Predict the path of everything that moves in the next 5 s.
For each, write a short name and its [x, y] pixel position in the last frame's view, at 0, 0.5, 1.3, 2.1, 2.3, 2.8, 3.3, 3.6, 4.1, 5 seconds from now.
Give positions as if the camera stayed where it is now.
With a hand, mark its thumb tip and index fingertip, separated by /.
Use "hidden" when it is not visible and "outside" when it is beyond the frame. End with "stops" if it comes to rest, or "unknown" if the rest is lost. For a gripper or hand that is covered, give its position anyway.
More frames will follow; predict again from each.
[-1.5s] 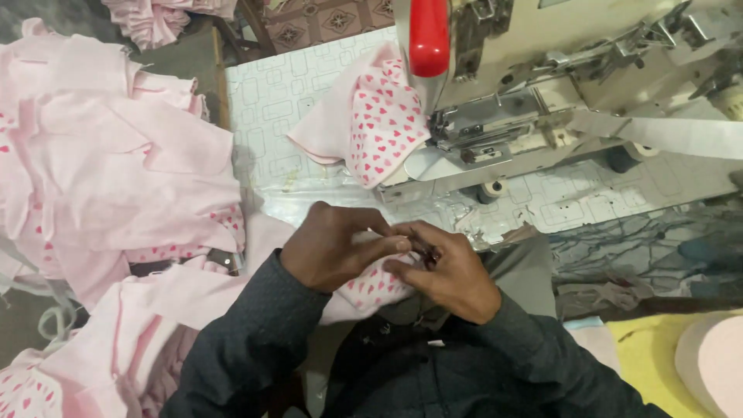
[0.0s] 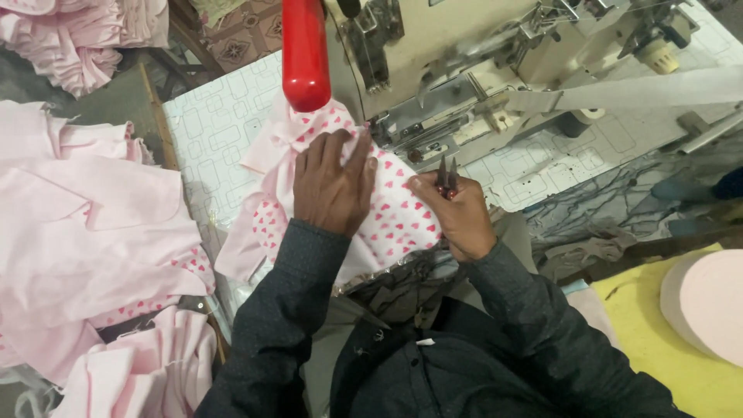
red-handled thread snips: [447, 183] [421, 220] [424, 212] [447, 188] [452, 185] [425, 223] [352, 241] [349, 258] [351, 279] [336, 270]
pink heart-print garment piece: [279, 130] [279, 130] [279, 130] [282, 113] [264, 135] [197, 224] [183, 233] [179, 242] [186, 252] [195, 257]
pink heart-print garment piece: [371, 215] [351, 193] [344, 192] [340, 206] [339, 209] [301, 223] stops
left hand: [371, 159]/[366, 137] [361, 177]/[377, 146] [381, 223]/[389, 151] [278, 120]/[292, 104] [266, 187]/[264, 195] [266, 243]/[249, 224] [262, 245]/[260, 241] [272, 249]/[267, 243] [303, 258]/[296, 254] [315, 265]/[306, 262]
right hand: [410, 180]/[411, 184] [387, 206]/[390, 219] [392, 201]/[395, 202] [407, 187]/[421, 183] [417, 188]/[431, 180] [402, 236]/[399, 200] [328, 257]/[320, 220] [320, 253]/[313, 228] [339, 259]/[333, 255] [328, 250]/[327, 264]

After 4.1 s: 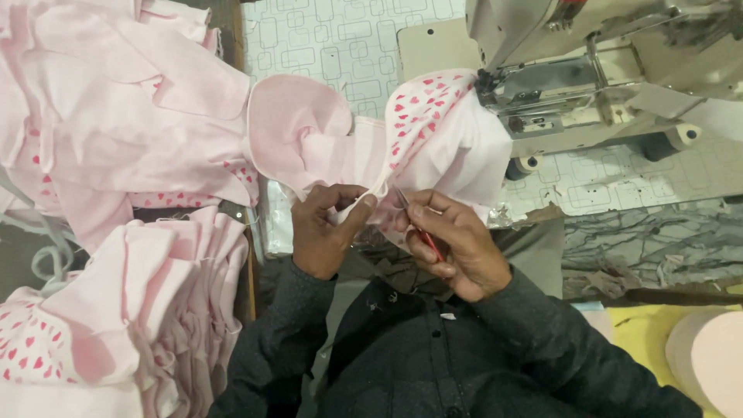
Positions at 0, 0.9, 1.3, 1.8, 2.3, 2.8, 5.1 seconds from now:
red-handled thread snips: [420, 230] [402, 219] [400, 217] [404, 217] [397, 197] [375, 201] hidden
pink heart-print garment piece: [313, 142] [317, 150] [315, 149] [312, 150] [299, 146] [297, 149] hidden
left hand: [372, 198]/[364, 192] [381, 209]/[372, 203] [382, 210]/[373, 203] [376, 209]/[368, 204] [354, 201]/[347, 188] [360, 210]/[355, 199] unknown
right hand: [416, 207]/[407, 202] [400, 197]/[394, 210] [396, 199]/[396, 208] [398, 202]/[404, 210] [380, 215]/[385, 185] [365, 216]/[371, 195] unknown

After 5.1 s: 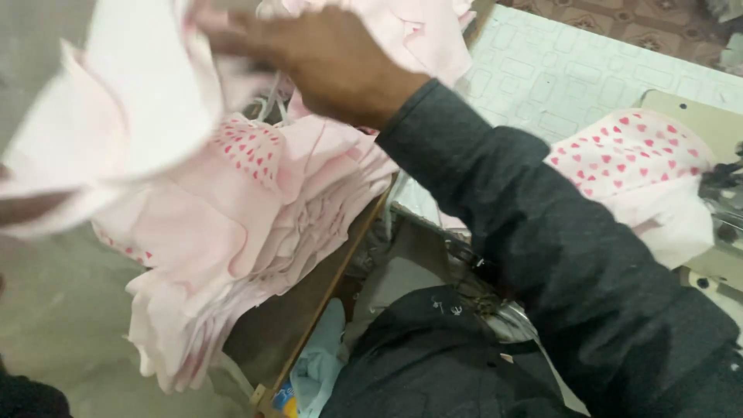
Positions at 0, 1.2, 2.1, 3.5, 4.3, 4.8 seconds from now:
red-handled thread snips: hidden [734, 306] [711, 297] [723, 291] [652, 274] outside
pink heart-print garment piece: [633, 180] [591, 209] [581, 227] [610, 183] [597, 174] [613, 209]

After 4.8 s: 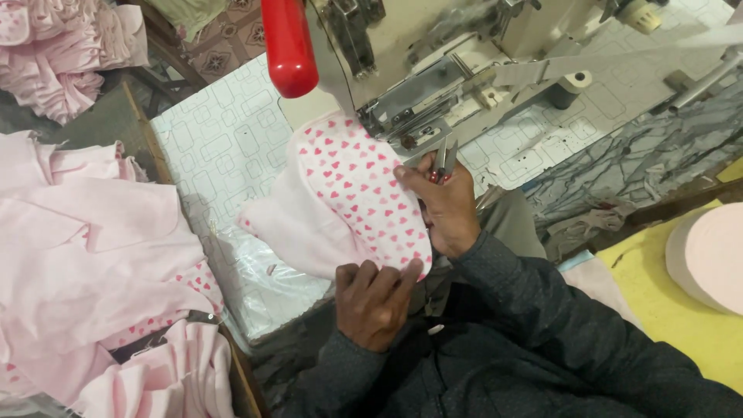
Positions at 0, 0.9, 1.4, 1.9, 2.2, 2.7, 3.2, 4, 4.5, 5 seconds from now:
red-handled thread snips: [441, 170] [432, 152] [467, 219] [444, 217] [430, 216] [406, 214] [452, 171] [429, 192] [461, 187] [435, 183]
pink heart-print garment piece: [342, 203] [319, 176] [321, 178] [324, 251] [338, 236] [344, 238] [389, 224] [344, 191] [352, 204] [305, 167]
left hand: [406, 273]/[418, 264] [389, 222]/[363, 202] [367, 239]/[353, 237] [412, 334]/[408, 332] [394, 325]/[404, 298] [359, 183]/[372, 160] [360, 195]/[352, 171] [269, 172]/[319, 157] [351, 228]/[361, 213] [296, 168]/[272, 146]
right hand: [400, 172]/[418, 175] [388, 154]/[424, 157] [440, 219]/[430, 212] [390, 240]/[388, 244] [396, 227]/[397, 232] [372, 226]/[369, 225] [415, 191]/[416, 190] [383, 195]/[413, 176] [416, 201]/[419, 193] [391, 187]/[396, 179]

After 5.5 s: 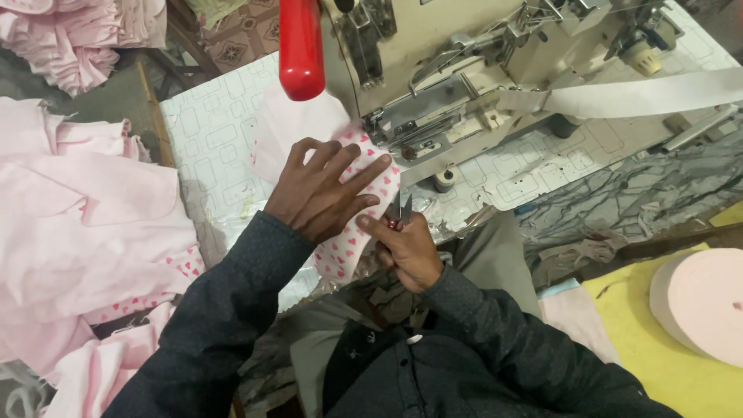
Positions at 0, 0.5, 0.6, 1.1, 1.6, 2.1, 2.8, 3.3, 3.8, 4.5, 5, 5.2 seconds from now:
red-handled thread snips: [398, 217] [435, 186] [440, 183] [445, 183] [390, 223] [379, 238] [361, 261] [433, 219] [427, 205] [447, 194] [431, 193] [431, 193]
pink heart-print garment piece: [323, 168] [323, 164] [326, 165] [328, 157] [305, 139] [293, 143] [266, 116] stops
pink heart-print garment piece: hidden hidden hidden [98, 227] [98, 227] [66, 233] [190, 310] [364, 255] [342, 210] [365, 217] [357, 207] [351, 201]
left hand: [379, 198]/[387, 160] [374, 216]/[371, 152] [372, 213]/[360, 150] [374, 194]/[369, 162] [323, 156]/[321, 128] [75, 240]/[77, 208] [357, 268]/[342, 259] [348, 176]/[349, 177] [354, 130]/[333, 128] [366, 171]/[361, 150] [353, 150]/[356, 129] [351, 145]/[346, 126]
right hand: [360, 218]/[375, 230] [395, 189]/[397, 191] [396, 184]/[400, 183] [398, 179]/[402, 176] [351, 218]/[352, 210] [258, 195]/[251, 168] [328, 298]/[321, 237] [396, 232]/[403, 230] [401, 208]/[410, 229] [419, 193]/[419, 209] [400, 191]/[398, 196] [396, 187]/[394, 189]

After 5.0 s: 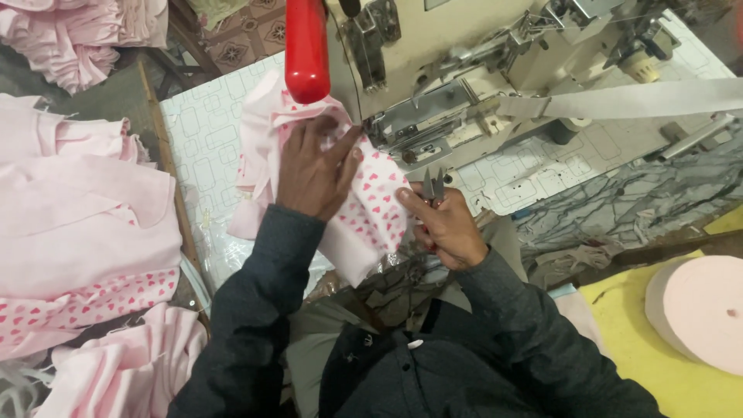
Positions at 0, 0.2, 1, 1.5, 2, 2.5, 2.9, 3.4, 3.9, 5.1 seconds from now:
red-handled thread snips: [433, 194] [433, 194] [389, 229] [395, 227] [438, 199] [441, 187] [451, 219] [440, 241] [290, 273] hidden
pink heart-print garment piece: [269, 116] [269, 116] [269, 116] [269, 116] [269, 116] [260, 115] [245, 126] [214, 200] [198, 228] [181, 266]
pink heart-print garment piece: [360, 207] [354, 201] [354, 179] [351, 178] [350, 182] [343, 197] [346, 204] stops
left hand: [356, 150]/[359, 129] [354, 145]/[349, 126] [375, 190]/[390, 152] [374, 215]/[388, 153] [327, 169]/[325, 137] [302, 151]/[287, 109] [234, 184]/[235, 174] [263, 271]/[265, 260] [276, 278]/[270, 270] [260, 306]/[264, 310]
right hand: [402, 191]/[400, 197] [399, 187]/[397, 190] [352, 216]/[362, 230] [358, 215]/[367, 231] [397, 195]/[400, 197] [401, 188]/[407, 181] [420, 240]/[424, 221] [422, 258]/[411, 216] [296, 288]/[295, 268] [271, 238]/[265, 231]

